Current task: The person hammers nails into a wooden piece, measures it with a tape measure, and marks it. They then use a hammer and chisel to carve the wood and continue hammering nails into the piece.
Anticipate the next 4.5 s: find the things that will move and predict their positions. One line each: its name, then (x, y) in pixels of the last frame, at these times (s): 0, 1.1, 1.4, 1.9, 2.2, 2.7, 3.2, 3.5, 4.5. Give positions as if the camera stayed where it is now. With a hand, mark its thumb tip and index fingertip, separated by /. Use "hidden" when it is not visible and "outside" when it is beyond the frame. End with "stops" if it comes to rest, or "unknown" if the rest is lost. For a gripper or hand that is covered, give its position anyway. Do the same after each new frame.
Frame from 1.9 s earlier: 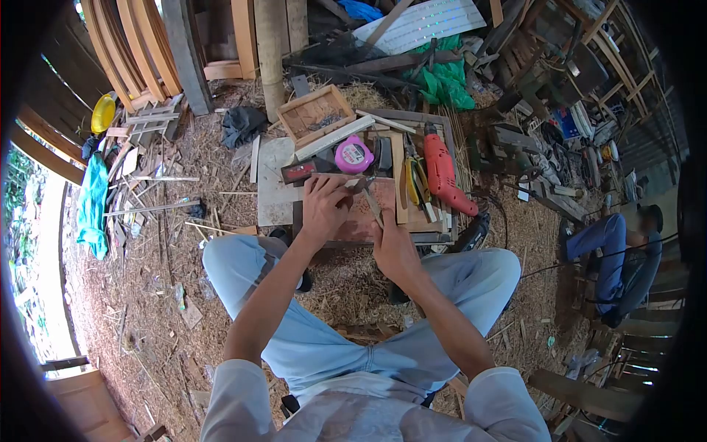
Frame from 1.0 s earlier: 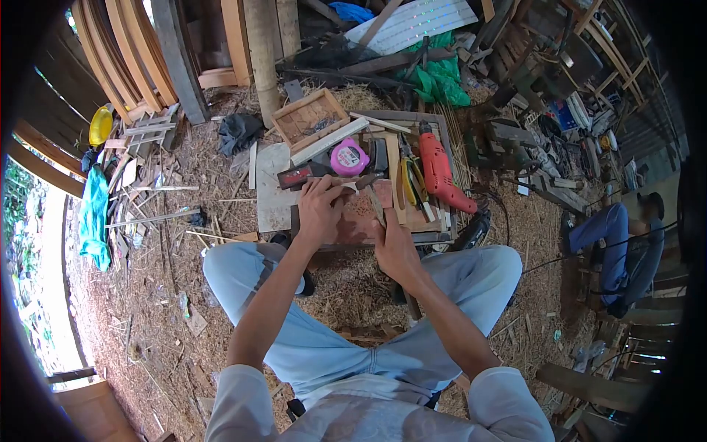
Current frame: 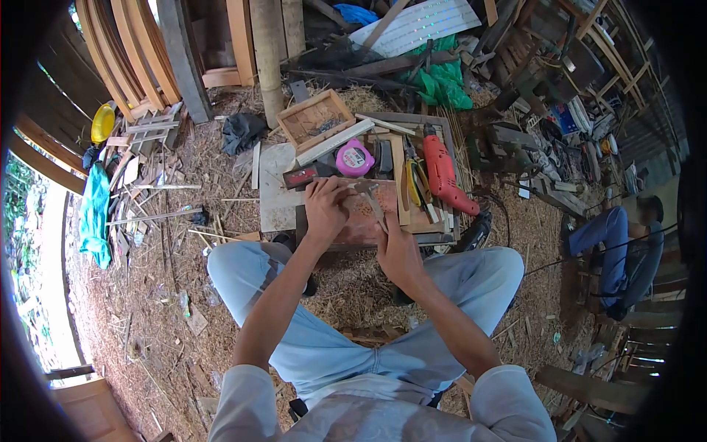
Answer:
wooden-handled hammer: (378, 211) (375, 211) (380, 210) (379, 211) (379, 210) (401, 203) (410, 196) (403, 196) (400, 202)
pale wooden strip workpiece: (346, 187) (349, 187) (349, 188) (350, 187) (349, 188) (343, 188) (366, 187) (359, 187) (358, 189)
left hand: (344, 197)/(349, 188) (348, 196)/(349, 189) (348, 198)/(350, 191) (346, 197)/(350, 189) (348, 198)/(349, 190) (351, 191)/(350, 177) (372, 190)/(369, 178) (363, 192)/(364, 179) (362, 195)/(362, 176)
right hand: (378, 226)/(386, 222) (377, 227)/(385, 221) (379, 224)/(388, 219) (381, 224)/(390, 219) (380, 225)/(388, 219) (401, 216)/(406, 208) (395, 196)/(393, 196) (396, 201)/(400, 197) (399, 215)/(404, 210)

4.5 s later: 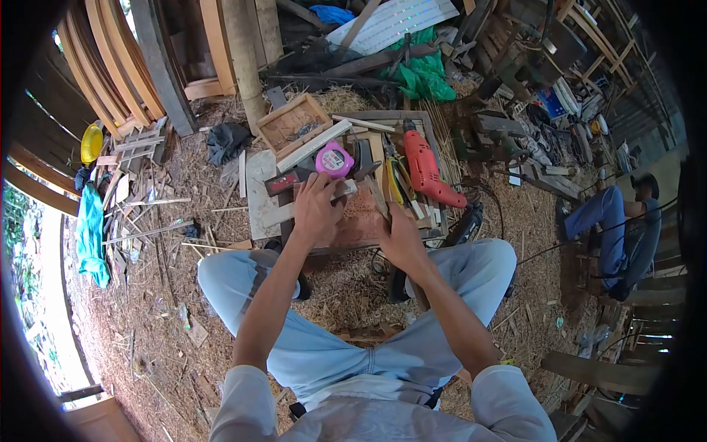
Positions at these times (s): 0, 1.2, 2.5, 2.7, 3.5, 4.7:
wooden-handled hammer: (380, 201) (367, 188) (380, 189) (381, 191) (369, 186) (365, 186)
right hand: (380, 214)/(385, 209) (355, 193)/(355, 185) (368, 199)/(368, 197) (372, 202)/(370, 199) (357, 191)/(356, 187) (358, 195)/(356, 185)

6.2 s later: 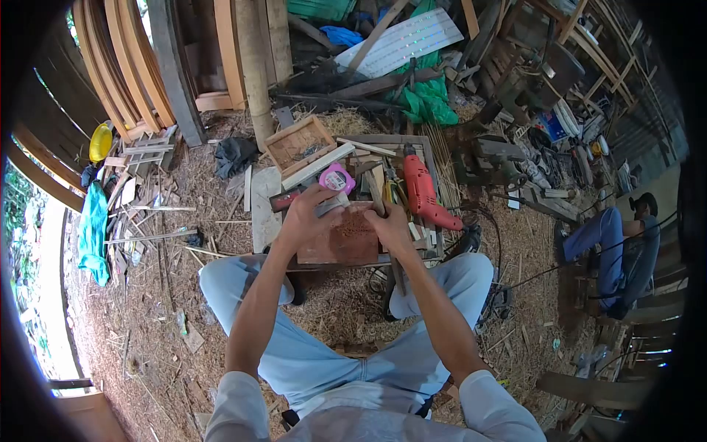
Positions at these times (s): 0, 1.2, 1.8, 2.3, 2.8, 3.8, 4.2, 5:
wooden-handled hammer: (379, 204) (366, 193) (363, 201) (365, 201) (366, 200) (365, 226) (367, 226) (374, 222)
right hand: (368, 208)/(365, 204) (351, 201)/(352, 196) (354, 207)/(358, 205) (355, 208)/(358, 204) (356, 207)/(358, 206) (365, 238)/(374, 231) (367, 239)/(377, 230) (371, 234)/(382, 226)

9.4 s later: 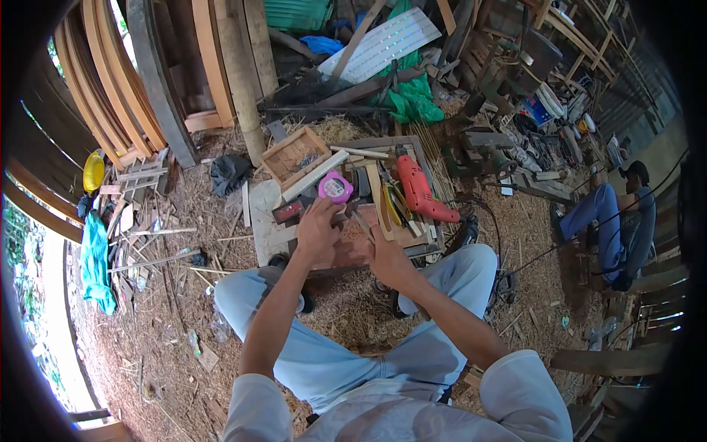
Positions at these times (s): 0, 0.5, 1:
wooden-handled hammer: (365, 228) (370, 212) (364, 229)

